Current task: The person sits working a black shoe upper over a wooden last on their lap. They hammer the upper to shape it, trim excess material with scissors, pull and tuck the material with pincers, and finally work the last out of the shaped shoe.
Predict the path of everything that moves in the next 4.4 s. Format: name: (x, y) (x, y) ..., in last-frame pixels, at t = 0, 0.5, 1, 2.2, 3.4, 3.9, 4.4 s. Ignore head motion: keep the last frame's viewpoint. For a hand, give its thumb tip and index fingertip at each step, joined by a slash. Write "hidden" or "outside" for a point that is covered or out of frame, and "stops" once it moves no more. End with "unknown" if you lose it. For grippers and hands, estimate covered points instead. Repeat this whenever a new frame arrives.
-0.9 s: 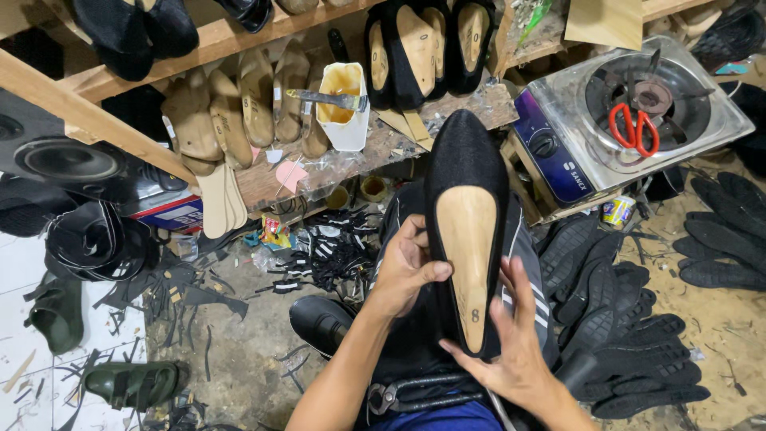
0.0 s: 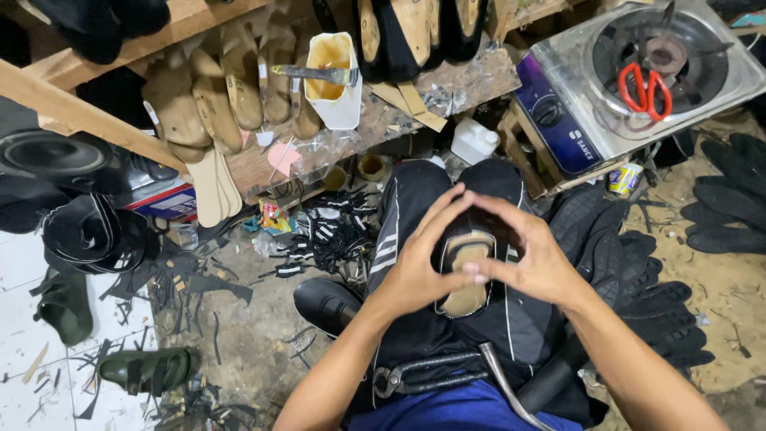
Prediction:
black shoe upper on wooden last: (468, 261) (472, 255) (471, 259) (466, 260) (476, 278) (469, 290) (469, 291)
left hand: (480, 280)/(466, 198) (486, 254)/(485, 190) (485, 249)/(483, 198) (479, 263)/(470, 194) (488, 246)/(474, 174) (474, 250)/(465, 207) (475, 251)/(471, 211)
right hand: (471, 265)/(473, 194) (482, 241)/(485, 192) (480, 237)/(483, 195) (476, 242)/(476, 197) (496, 230)/(498, 198) (480, 233)/(471, 214) (479, 239)/(472, 220)

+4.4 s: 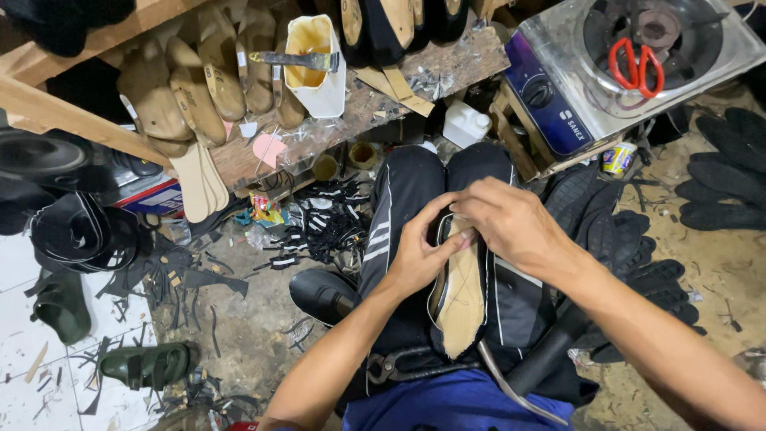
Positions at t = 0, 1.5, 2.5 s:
black shoe upper on wooden last: (460, 278) (445, 239) (441, 241)
metal pincers with black handles: (414, 364) (414, 364) (479, 288)
left hand: (465, 237)/(460, 196) (436, 257)/(468, 228) (447, 211)/(444, 163)
right hand: (467, 225)/(460, 206) (481, 260)/(490, 218) (482, 318)/(470, 296)

